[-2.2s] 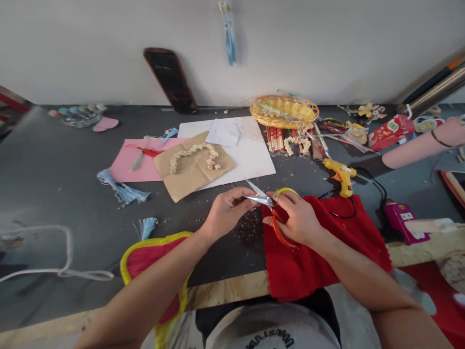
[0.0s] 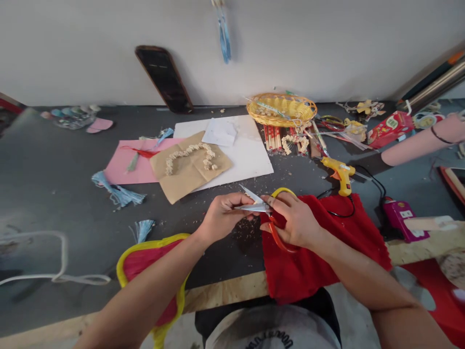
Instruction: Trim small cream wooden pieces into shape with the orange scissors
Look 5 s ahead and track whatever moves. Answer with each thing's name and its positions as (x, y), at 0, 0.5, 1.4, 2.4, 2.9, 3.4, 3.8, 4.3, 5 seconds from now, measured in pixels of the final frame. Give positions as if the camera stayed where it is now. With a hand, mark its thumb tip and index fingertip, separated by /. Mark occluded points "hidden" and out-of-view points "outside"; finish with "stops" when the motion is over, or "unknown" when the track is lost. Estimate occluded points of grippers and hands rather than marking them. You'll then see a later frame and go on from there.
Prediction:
left hand: (258, 211)/(257, 211) (258, 212)/(258, 212) (254, 212)/(257, 212) (257, 209)/(257, 213) (252, 202)/(252, 204) (254, 205)/(255, 207) (256, 206)/(254, 211) (258, 205)/(256, 208) (258, 212)/(255, 215)
right hand: (261, 227)/(261, 198) (260, 229)/(260, 197) (261, 227)/(261, 197) (262, 226)/(261, 197) (265, 221)/(270, 194) (265, 219)/(270, 194) (262, 223)/(269, 196) (262, 223)/(270, 195) (261, 225)/(271, 201)

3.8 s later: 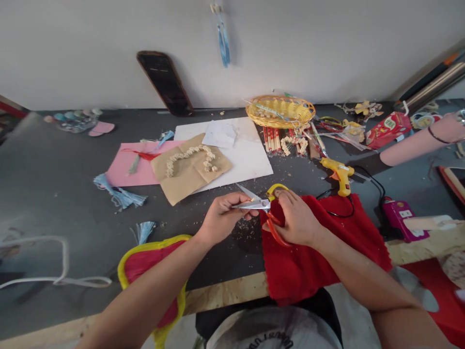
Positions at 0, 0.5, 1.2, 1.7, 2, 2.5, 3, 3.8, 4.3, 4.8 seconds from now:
right hand: (262, 224)/(269, 197) (262, 224)/(270, 195) (262, 225)/(271, 202) (263, 227)/(273, 210) (263, 221)/(273, 205) (263, 225)/(273, 203) (261, 230)/(271, 201) (262, 227)/(272, 200) (264, 224)/(272, 204) (263, 226)/(272, 208)

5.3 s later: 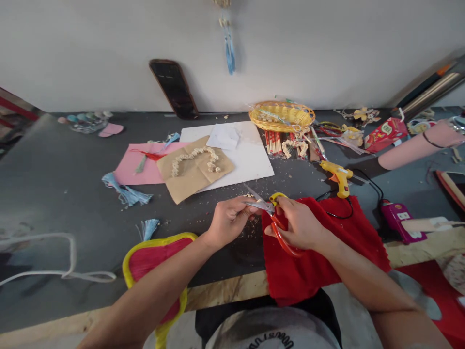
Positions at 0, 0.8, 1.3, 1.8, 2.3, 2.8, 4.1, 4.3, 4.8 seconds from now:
right hand: (265, 226)/(275, 212) (262, 230)/(271, 203) (262, 228)/(271, 204) (265, 221)/(273, 203) (262, 228)/(272, 202) (262, 227)/(272, 202) (264, 224)/(275, 208) (264, 222)/(274, 201) (264, 223)/(273, 205)

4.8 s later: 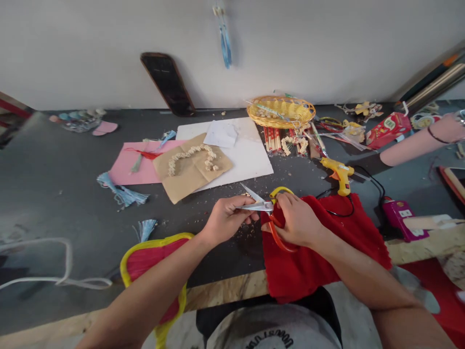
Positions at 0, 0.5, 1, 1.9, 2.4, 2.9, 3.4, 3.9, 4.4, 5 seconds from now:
orange and yellow scissors: (270, 207) (271, 208) (279, 192) (279, 188) (278, 190) stops
small cream wooden piece: hidden (258, 202) (242, 187) (237, 186) hidden hidden hidden hidden hidden hidden
left hand: (254, 209)/(257, 217) (258, 206)/(261, 214) (243, 189)/(245, 191) (231, 190)/(238, 187) (243, 199)/(252, 196) (238, 200)/(250, 202) (244, 201)/(249, 202) (248, 201)/(253, 202) (251, 203)/(254, 201) (253, 202)/(254, 203)
right hand: (263, 223)/(272, 204) (264, 226)/(275, 215) (272, 205)/(283, 189) stops

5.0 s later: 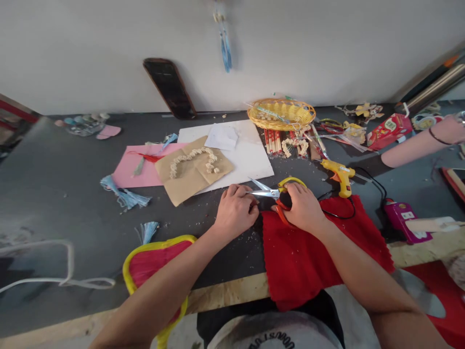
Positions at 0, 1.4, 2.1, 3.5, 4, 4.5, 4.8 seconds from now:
orange and yellow scissors: (277, 194) (274, 204) (275, 201) (277, 195) (274, 200) stops
left hand: (254, 204)/(255, 205) (255, 198)/(246, 193) (249, 198)/(243, 193) (244, 192)/(249, 194) (256, 195)/(251, 198) stops
right hand: (274, 205)/(281, 191) (269, 213)/(278, 196) (271, 208)/(283, 204) (273, 204)/(281, 195) stops

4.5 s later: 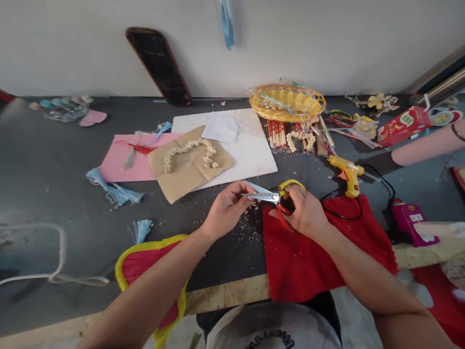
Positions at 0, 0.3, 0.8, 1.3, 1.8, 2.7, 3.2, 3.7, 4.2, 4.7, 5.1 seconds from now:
small cream wooden piece: (255, 195) (254, 194) (253, 195) (251, 198) (251, 200) (240, 191) hidden hidden hidden hidden hidden
small cream wooden piece: hidden hidden hidden hidden hidden hidden (240, 193) (255, 196) (251, 198) (252, 197) (252, 193)
left hand: (260, 195)/(252, 197) (257, 195)/(251, 195) (255, 200)/(244, 186) (256, 202)/(243, 186) (255, 203)/(242, 185) (231, 189)/(238, 191) (228, 195)/(237, 196) (254, 199)/(256, 200) (255, 200)/(257, 203) (254, 201)/(256, 202) (252, 196)/(252, 197)
right hand: (270, 210)/(281, 195) (270, 210)/(282, 196) (271, 211)/(280, 197) (271, 215)/(281, 199) (271, 215)/(281, 200) (274, 205)/(287, 201) (275, 204)/(287, 198) (271, 212)/(283, 199) (271, 213)/(285, 206) (271, 214)/(286, 206) (275, 205)/(288, 196)

